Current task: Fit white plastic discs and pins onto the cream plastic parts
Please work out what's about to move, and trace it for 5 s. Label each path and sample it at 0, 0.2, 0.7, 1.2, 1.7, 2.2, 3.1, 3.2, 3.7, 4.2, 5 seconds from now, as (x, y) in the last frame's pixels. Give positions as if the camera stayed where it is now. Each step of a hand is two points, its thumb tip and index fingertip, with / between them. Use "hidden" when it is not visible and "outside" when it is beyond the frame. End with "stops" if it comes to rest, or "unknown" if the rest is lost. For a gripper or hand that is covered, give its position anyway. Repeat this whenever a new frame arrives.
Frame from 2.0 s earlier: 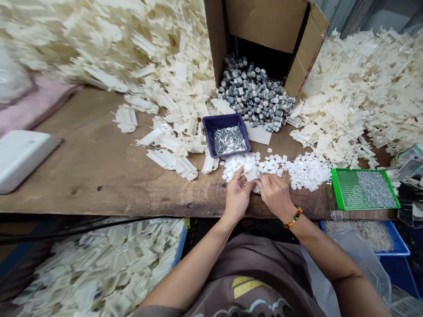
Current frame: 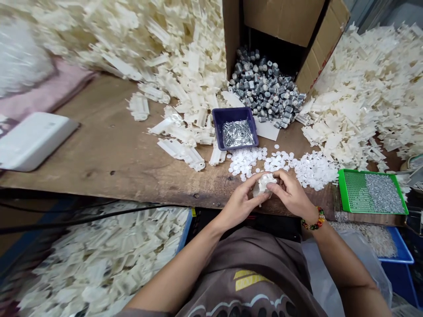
cream plastic housing: (264, 186) (264, 192) (253, 191) (243, 192) (238, 191) (204, 234) hidden hidden hidden hidden hidden
cream plastic cover plate: (266, 182) (266, 188) (255, 186) (245, 187) (236, 187) (202, 230) hidden hidden hidden hidden hidden
cream plastic housing: (217, 154) (217, 154) (217, 154) (217, 154) (217, 154) (212, 153) (233, 190) (236, 189) (244, 189) (245, 190) (248, 193)
small metal pin: hidden hidden hidden hidden hidden hidden hidden hidden (241, 142) (249, 173) hidden
left hand: (269, 194)/(269, 173) (268, 199)/(269, 178) (259, 202)/(259, 176) (248, 200)/(250, 181) (236, 193)/(243, 183) (204, 238)/(215, 217) (236, 187)/(238, 179) (242, 186)/(244, 181) (249, 186)/(250, 181) (250, 188)/(252, 179) (254, 190)/(254, 183)
right hand: (269, 184)/(269, 181) (267, 187)/(271, 190) (252, 189)/(261, 193) (248, 195)/(249, 196) (256, 179)/(254, 180) (223, 164)/(219, 167) (242, 133)/(237, 136) (241, 134)/(236, 136) (241, 145)/(240, 146) (250, 175)/(249, 177) (260, 182)/(258, 185)

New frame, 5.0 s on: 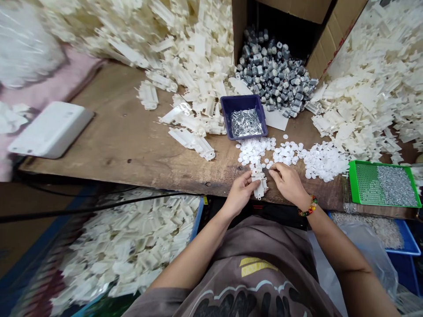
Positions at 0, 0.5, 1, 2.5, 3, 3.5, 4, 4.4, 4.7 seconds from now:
cream plastic housing: (259, 183) (260, 182) (260, 183) (258, 185) (257, 186) (261, 187) (262, 187) (262, 180) (272, 183)
small white plastic disc: hidden hidden hidden hidden hidden hidden hidden (296, 156) (280, 163)
left hand: (264, 180)/(264, 173) (266, 180)/(265, 174) (266, 182)/(266, 173) (264, 184)/(261, 174) (264, 183)/(261, 173) (268, 186)/(269, 176) (268, 187)/(269, 175) (268, 180)/(267, 170) (277, 185)/(275, 172)
right hand: (271, 172)/(268, 175) (270, 167)/(273, 170) (267, 173)/(267, 179) (265, 165)/(263, 167) (262, 175)/(261, 177) (270, 168)/(268, 169) (267, 176)/(266, 178) (294, 160)/(290, 162) (285, 162)/(284, 163)

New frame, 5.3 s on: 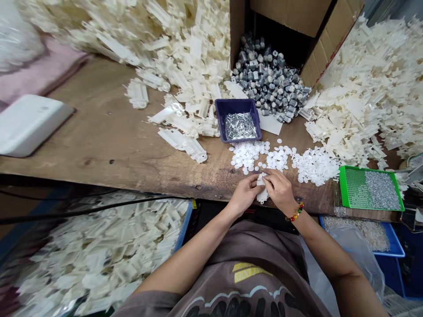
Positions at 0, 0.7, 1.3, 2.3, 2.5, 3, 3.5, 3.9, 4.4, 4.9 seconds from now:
cream plastic housing: (262, 188) (268, 179) (264, 163) (266, 168) (263, 173) (271, 175) (266, 171) (266, 181) (264, 184) (249, 178)
small grey metal motor: hidden hidden (274, 162) (274, 171) (268, 172) (276, 172) hidden hidden hidden hidden
cream plastic cover plate: hidden hidden hidden hidden (312, 128) (310, 131) (270, 165) (268, 175) (266, 180) (253, 172)
left hand: (268, 188)/(269, 175) (273, 178)/(273, 170) (272, 166)/(263, 153) (272, 174)/(265, 162) (269, 174)/(263, 164) (275, 175)/(275, 166) (272, 174)/(271, 159) (271, 185)/(270, 166) (269, 193)/(269, 169) (253, 188)/(255, 165)
right hand: (265, 178)/(262, 183) (281, 117)/(276, 116) (267, 161)/(273, 164) (272, 175)/(271, 175) (279, 168)/(276, 168) (307, 135)/(306, 128) (270, 174)/(268, 171) (272, 172)/(273, 173) (266, 172)/(274, 180) (249, 180)/(255, 180)

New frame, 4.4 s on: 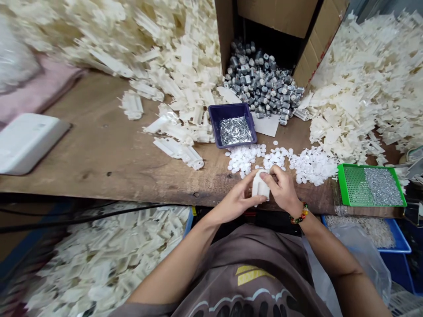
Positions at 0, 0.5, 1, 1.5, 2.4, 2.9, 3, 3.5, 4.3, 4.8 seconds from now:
cream plastic housing: (260, 188) (245, 183) (245, 186) (129, 238) hidden hidden hidden hidden hidden hidden
cream plastic cover plate: (260, 184) (247, 177) (244, 179) (123, 236) hidden hidden hidden hidden hidden hidden
cream plastic housing: (192, 157) (192, 157) (192, 157) (182, 154) (239, 188) (243, 187) (243, 188) (241, 193) stops
small metal pin: hidden hidden hidden hidden (231, 130) (246, 159) (251, 166) hidden hidden hidden
left hand: (266, 197)/(266, 172) (249, 192)/(251, 169) (249, 188)/(254, 178) (151, 248)/(154, 237) (243, 182)/(247, 180) (246, 180)/(249, 175) (248, 181)/(249, 176) (246, 186)/(246, 182) (247, 188)/(249, 180) (248, 189)/(250, 183)
right hand: (262, 175)/(271, 183) (244, 185)/(251, 184) (251, 182)/(253, 183) (189, 164)/(191, 157) (235, 132)/(232, 135) (246, 156)/(248, 158) (253, 165)/(255, 168) (257, 180)/(255, 183) (248, 177)/(248, 179) (249, 182)/(247, 185)

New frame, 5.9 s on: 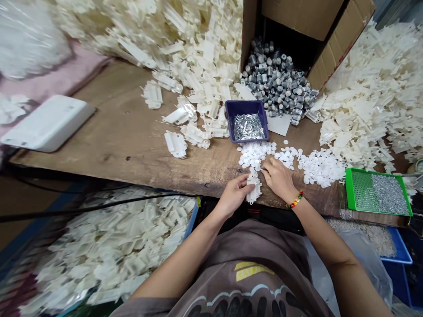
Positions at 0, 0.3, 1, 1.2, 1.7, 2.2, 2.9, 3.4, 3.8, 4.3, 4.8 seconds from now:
cream plastic housing: (253, 188) (253, 187) (253, 188) (254, 188) (253, 189) (275, 189) (271, 184) (269, 178) (272, 173) (273, 158) (281, 172)
small grey metal motor: hidden hidden hidden hidden hidden hidden hidden hidden (294, 126) (281, 160) (285, 170)
small white plastic disc: hidden hidden hidden hidden hidden (299, 157) (273, 172) hidden hidden hidden hidden
left hand: (260, 184)/(260, 175) (260, 185)/(259, 175) (259, 186)/(259, 177) (260, 186)/(260, 177) (260, 186)/(260, 176) (281, 190)/(281, 177) (274, 184)/(276, 169) (274, 178)/(275, 166) (278, 174)/(277, 163) (280, 164)/(276, 153) (283, 177)/(283, 165)
right hand: (264, 170)/(263, 172) (261, 180)/(261, 185) (260, 167)/(261, 171) (264, 168)/(263, 170) (258, 177)/(258, 179) (299, 160)/(296, 163) (276, 175)/(275, 179) (292, 136)/(288, 142) (295, 128)/(292, 122) (277, 162)/(278, 163) (341, 139)/(350, 136)

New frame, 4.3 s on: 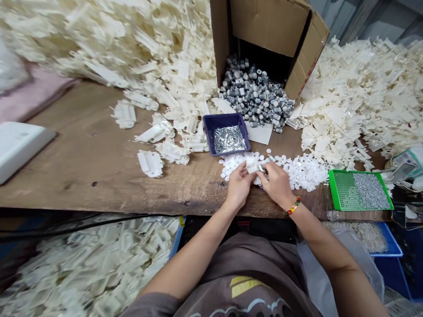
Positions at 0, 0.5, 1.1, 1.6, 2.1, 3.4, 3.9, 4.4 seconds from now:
cream plastic housing: (254, 167) (261, 181) (260, 182) (257, 182) (257, 186) (246, 200) (248, 200) (236, 191)
small grey metal motor: (262, 168) (266, 178) hidden hidden hidden hidden hidden hidden
cream plastic cover plate: hidden hidden (264, 171) (259, 177) (259, 182) (244, 194) (248, 196) (236, 185)
left hand: (261, 173)/(257, 162) (264, 185)/(264, 173) (263, 186)/(262, 169) (259, 186)/(256, 169) (259, 193)/(257, 169) (248, 202)/(253, 182) (255, 206)/(253, 182) (243, 199)/(242, 180)
right hand: (259, 170)/(260, 172) (320, 141)/(328, 138) (273, 180)/(263, 182) (259, 188)/(256, 186) (254, 191)/(253, 185) (252, 187)/(254, 193) (246, 186)/(258, 195) (238, 192)/(246, 190)

